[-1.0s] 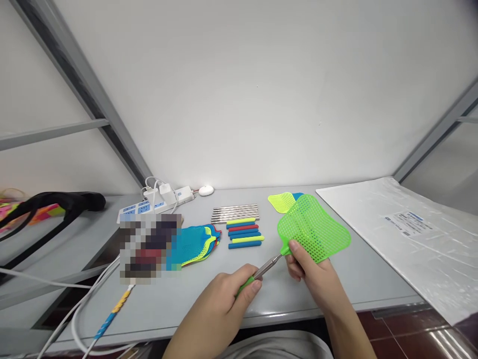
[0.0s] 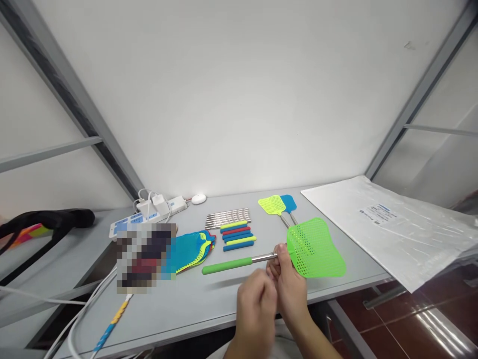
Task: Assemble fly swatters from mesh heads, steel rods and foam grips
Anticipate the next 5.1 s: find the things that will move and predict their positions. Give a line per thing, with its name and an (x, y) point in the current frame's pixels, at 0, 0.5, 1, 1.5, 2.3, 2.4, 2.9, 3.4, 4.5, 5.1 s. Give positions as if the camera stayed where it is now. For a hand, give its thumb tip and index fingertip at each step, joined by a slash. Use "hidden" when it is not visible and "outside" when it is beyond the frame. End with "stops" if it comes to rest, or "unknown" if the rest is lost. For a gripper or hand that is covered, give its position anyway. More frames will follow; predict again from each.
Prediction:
green fly swatter: (278, 256) (255, 270) (257, 321) (239, 295) (289, 268) (287, 270) (293, 272) (299, 274) (277, 269) (257, 264)
left hand: (273, 286)/(271, 313) (196, 269)/(196, 304) (226, 274)/(227, 310) (168, 277)/(170, 314) (204, 274)/(206, 306) (203, 275)/(204, 308) (177, 275)/(186, 303) (199, 273)/(209, 299) (211, 262)/(229, 279) (190, 266)/(202, 277)
right hand: (279, 245)/(280, 265) (312, 233)/(316, 258) (270, 269)/(275, 297) (329, 234)/(326, 257) (304, 245)/(308, 269) (317, 242)/(320, 268) (322, 239)/(328, 262) (306, 251)/(296, 270) (301, 246)/(280, 237) (323, 237)/(314, 226)

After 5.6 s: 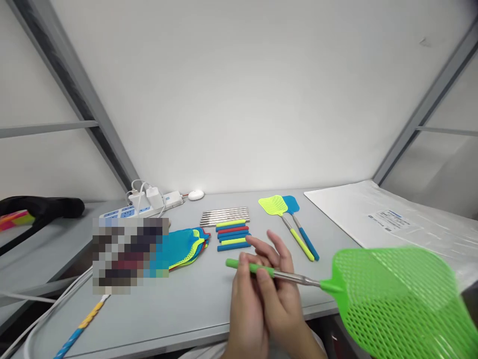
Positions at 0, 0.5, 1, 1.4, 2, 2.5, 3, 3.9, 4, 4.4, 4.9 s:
green fly swatter: (329, 286) (325, 212) (307, 220) (305, 219) (300, 212) (299, 219) stops
telescopic steel rod: (225, 208) (225, 208) (225, 208) (225, 208) (225, 208) (221, 214) (224, 191) (267, 246) (288, 243) (291, 242) (235, 250)
blue foam grip: (234, 247) (234, 247) (234, 247) (234, 247) (234, 247) (234, 247) (231, 253) (234, 287) (247, 290) (252, 287) (248, 276)
left hand: (244, 251)/(257, 260) (249, 263)/(249, 276) (219, 261)/(221, 270) (219, 261)/(220, 270) (235, 259)/(236, 262) (234, 265)/(239, 257) (232, 268)/(233, 264) (250, 281)/(242, 282) (266, 286)/(259, 283) (273, 281)/(269, 287) (263, 270)/(265, 265)
right hand: (266, 266)/(267, 239) (317, 217)/(321, 219) (305, 226)/(307, 221) (305, 227)/(307, 222) (299, 213)/(300, 210) (224, 212)/(225, 207) (232, 194)/(233, 192) (286, 231)/(286, 255) (300, 229)/(303, 264) (288, 236)/(292, 270) (248, 219)/(249, 241)

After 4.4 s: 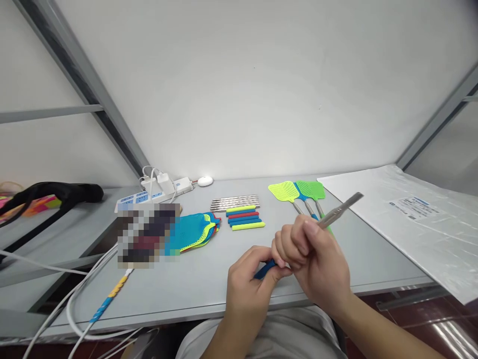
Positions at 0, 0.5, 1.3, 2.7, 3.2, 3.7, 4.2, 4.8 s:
telescopic steel rod: (321, 225) (254, 233) (239, 252) (104, 258) (264, 256) (293, 258) (294, 255) (295, 262)
blue foam grip: (264, 269) (259, 259) (255, 258) (115, 297) (239, 285) (265, 280) (265, 277) (265, 283)
blue mesh swatter head: (188, 232) (188, 232) (188, 232) (221, 255) (334, 226) (361, 228) (362, 228) (365, 229)
left hand: (285, 264)/(281, 270) (274, 253)/(276, 249) (261, 262)/(268, 270) (135, 270)/(147, 258) (256, 277)/(256, 259) (280, 276)/(287, 257) (278, 275)/(285, 258) (282, 279)/(290, 261)
right hand: (304, 219)/(308, 255) (260, 202)/(261, 224) (244, 215)/(250, 240) (229, 242)/(218, 246) (374, 238)/(325, 194) (435, 233)/(346, 191) (440, 231)/(346, 193) (447, 237)/(350, 193)

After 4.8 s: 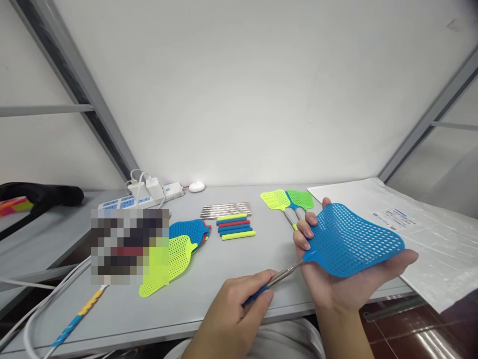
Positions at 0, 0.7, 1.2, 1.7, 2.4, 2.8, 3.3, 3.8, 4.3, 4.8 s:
telescopic steel rod: (284, 274) (284, 260) (273, 257) (264, 261) (279, 250) (300, 262) (271, 256) (272, 259) (314, 261) (299, 272)
blue foam grip: (254, 296) (251, 288) (249, 282) (232, 283) (219, 254) (213, 242) (100, 287) outside (129, 290) (53, 308)
blue mesh swatter head: (351, 240) (337, 221) (324, 210) (319, 226) (368, 222) (408, 286) (389, 236) hidden hidden hidden
left hand: (272, 291)/(280, 273) (272, 281)/(279, 261) (271, 270)/(278, 268) (254, 273)/(262, 282) (227, 271)/(232, 275) (248, 280)/(256, 288) (184, 258)/(185, 298) (95, 276)/(105, 321) (191, 262)/(201, 294) (133, 270)/(147, 312)
right hand: (422, 250)/(337, 206) (328, 228)/(317, 200) (308, 223)/(290, 207) (270, 246)/(264, 248) (307, 228)/(308, 250) (275, 246)/(281, 273) (299, 237)/(309, 268) (357, 224)/(368, 251) (292, 246)/(292, 279) (299, 251)/(304, 286)

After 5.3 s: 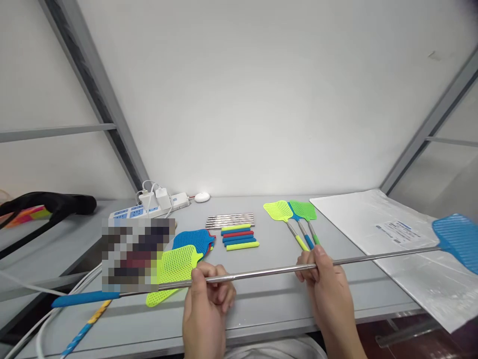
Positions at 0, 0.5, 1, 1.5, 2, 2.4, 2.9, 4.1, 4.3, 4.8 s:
telescopic steel rod: (284, 269) (267, 268) (278, 271) (294, 281) (290, 284) (271, 278) (260, 282) (253, 274) (265, 255) (296, 238)
blue foam grip: (87, 297) (80, 285) (70, 294) (102, 299) (154, 307) (143, 290) (168, 282) (170, 290) (192, 276) (239, 299)
blue mesh swatter head: (461, 240) (476, 250) (449, 251) (411, 262) (378, 272) (389, 272) (361, 286) (354, 258) (353, 232) (376, 154)
left hand: (194, 263)/(209, 284) (171, 259)/(182, 274) (122, 269)/(149, 284) (147, 278)/(178, 273) (204, 281)/(232, 269) (131, 272)/(132, 272) (165, 260)/(166, 284) (147, 267)/(137, 299) (171, 257)/(175, 275) (249, 300)/(245, 326)
right hand: (318, 245)/(322, 279) (337, 242)/(338, 274) (380, 245)/(358, 262) (377, 260)/(364, 248) (307, 261)/(283, 252) (370, 256)/(340, 231) (322, 254)/(300, 231) (335, 255)/(310, 232) (337, 228)/(318, 215) (376, 152)/(340, 148)

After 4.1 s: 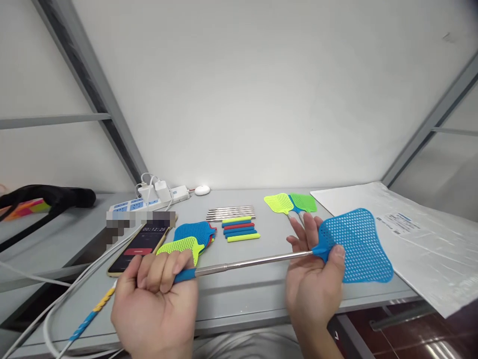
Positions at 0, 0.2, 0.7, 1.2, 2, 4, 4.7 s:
telescopic steel rod: (254, 262) (267, 244) (295, 228) (248, 225) (251, 214) hidden (281, 221)
blue foam grip: (172, 278) (196, 264) (237, 288) (232, 307) hidden hidden (293, 240)
blue mesh swatter head: (356, 246) (355, 222) (385, 142) (306, 99) (248, 161) (284, 203) (284, 203)
telescopic steel rod: (231, 207) (231, 207) (231, 207) (231, 207) (231, 207) (228, 205) (336, 217)
left hand: (148, 257)/(138, 287) (172, 247)/(176, 264) (250, 288)/(246, 312) (230, 290)/(242, 320) (250, 251)/(254, 241) (250, 267)/(245, 253) (238, 259)/(237, 241)
right hand: (336, 244)/(312, 221) (339, 218)/(320, 205) (385, 137)/(346, 134) (288, 99)/(257, 103) (249, 219)/(238, 215) (227, 204)/(229, 201) (333, 208)/(344, 217)

